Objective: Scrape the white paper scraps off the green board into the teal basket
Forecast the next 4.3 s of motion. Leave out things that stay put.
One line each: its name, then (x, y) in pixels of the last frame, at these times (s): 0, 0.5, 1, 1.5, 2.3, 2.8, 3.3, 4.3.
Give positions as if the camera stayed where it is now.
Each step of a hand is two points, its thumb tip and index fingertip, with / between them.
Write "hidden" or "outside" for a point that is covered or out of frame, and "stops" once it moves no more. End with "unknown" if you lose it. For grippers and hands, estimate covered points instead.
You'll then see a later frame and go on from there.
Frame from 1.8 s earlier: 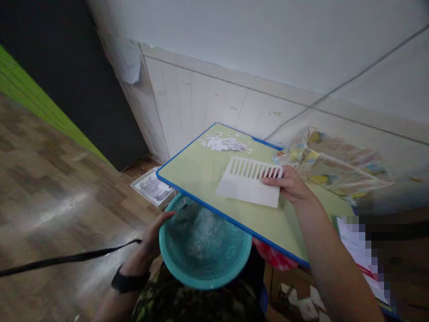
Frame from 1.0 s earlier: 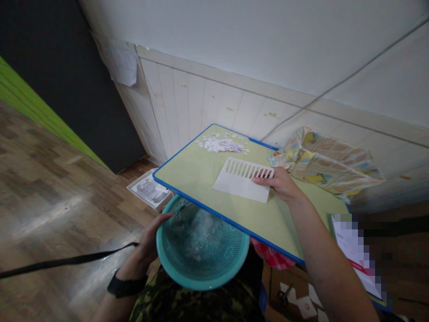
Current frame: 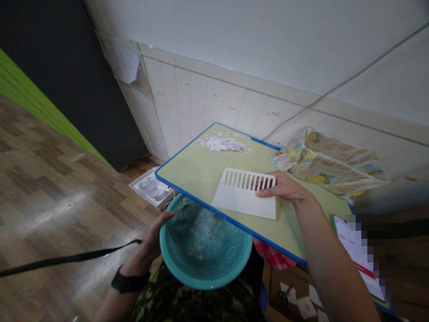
white slotted plastic scraper: (247, 192) (253, 194) (254, 188) (252, 174) (243, 164) (247, 170) (240, 168) (250, 179)
right hand: (261, 196)/(252, 188) (267, 195)/(259, 187) (267, 188)/(259, 182) (266, 177)/(263, 170) (252, 168)/(252, 166) (257, 173)/(257, 171) (248, 172)/(246, 169) (262, 182)/(260, 179)

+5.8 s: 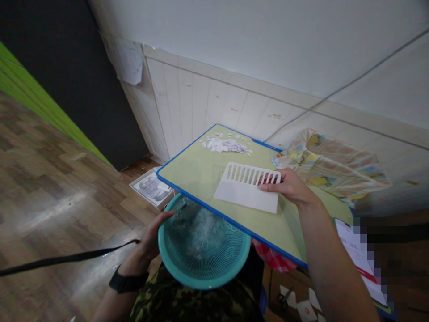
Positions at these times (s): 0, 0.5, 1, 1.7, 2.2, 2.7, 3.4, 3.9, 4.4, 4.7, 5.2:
white slotted plastic scraper: (249, 186) (243, 189) (252, 160) (240, 162) (236, 165) (242, 164) (240, 165) (238, 180) (249, 195) (249, 205) (253, 213)
right hand: (262, 189)/(258, 183) (256, 192)/(252, 187) (260, 165)/(261, 162) (249, 166)/(248, 163) (244, 170)/(243, 166) (250, 169)/(249, 166) (248, 170)/(247, 167) (249, 182)/(247, 178) (260, 202)/(256, 198) (262, 211)/(255, 209) (266, 221)/(261, 218)

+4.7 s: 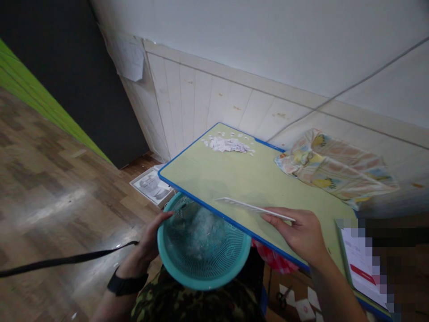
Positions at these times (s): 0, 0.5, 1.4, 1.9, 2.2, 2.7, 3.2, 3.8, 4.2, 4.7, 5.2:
white slotted plastic scraper: (253, 208) (258, 216) (245, 210) (243, 218) (245, 209) (245, 197) (245, 211) (245, 156) (243, 156) (246, 154) (242, 158)
right hand: (267, 215)/(260, 212) (272, 226)/(266, 222) (259, 219)/(249, 215) (259, 221)/(250, 221) (259, 216)/(252, 213) (256, 206)/(250, 202) (258, 216)/(253, 213) (254, 161)/(254, 157) (249, 161)/(248, 158) stops

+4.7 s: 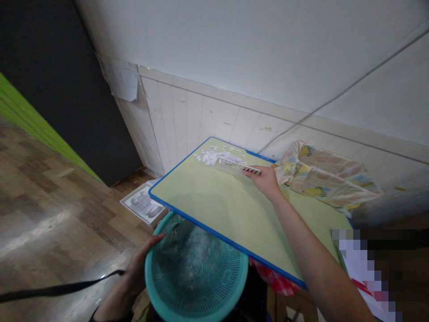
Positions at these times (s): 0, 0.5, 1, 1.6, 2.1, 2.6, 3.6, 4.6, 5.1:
white slotted plastic scraper: (238, 167) (234, 172) (244, 172) (243, 171) (237, 178) (225, 178) (243, 229) (254, 244) (245, 240)
right hand: (244, 173)/(243, 170) (242, 175)/(241, 172) (252, 173)/(253, 173) (249, 174)/(250, 174) (244, 179)/(245, 179) (234, 181)/(232, 178) (256, 236)/(251, 234) (268, 255)/(263, 252) (260, 246)/(249, 242)

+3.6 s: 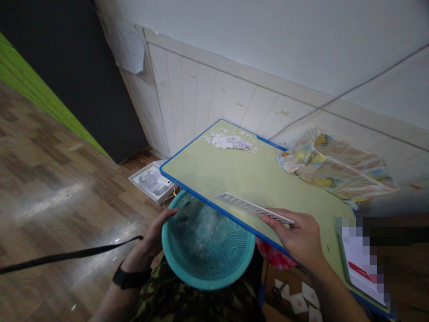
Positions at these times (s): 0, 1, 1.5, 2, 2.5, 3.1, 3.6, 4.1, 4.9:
white slotted plastic scraper: (253, 208) (263, 223) (254, 218) (250, 207) (249, 213) (260, 155) (250, 152) (251, 150) (248, 155)
right hand: (265, 216)/(260, 214) (276, 233)/(271, 230) (268, 225)/(258, 220) (263, 216)/(254, 212) (262, 219)/(256, 217) (268, 159)/(267, 158) (258, 156)/(258, 157) (259, 155)/(258, 155) (256, 158)/(256, 157)

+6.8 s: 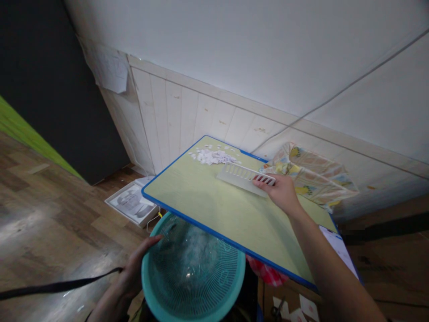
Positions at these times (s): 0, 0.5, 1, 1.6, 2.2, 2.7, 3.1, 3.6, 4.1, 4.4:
white slotted plastic scraper: (245, 180) (239, 186) (242, 191) (243, 208) (242, 206) (240, 193) (233, 188) (232, 182) (239, 183) (241, 204)
right hand: (256, 182)/(255, 182) (247, 189)/(246, 187) (252, 195)/(250, 192) (256, 215)/(253, 212) (255, 212)/(252, 210) (250, 198)/(248, 197) (244, 191)/(240, 190) (243, 186)/(240, 184) (249, 189)/(247, 187) (252, 208)/(248, 205)

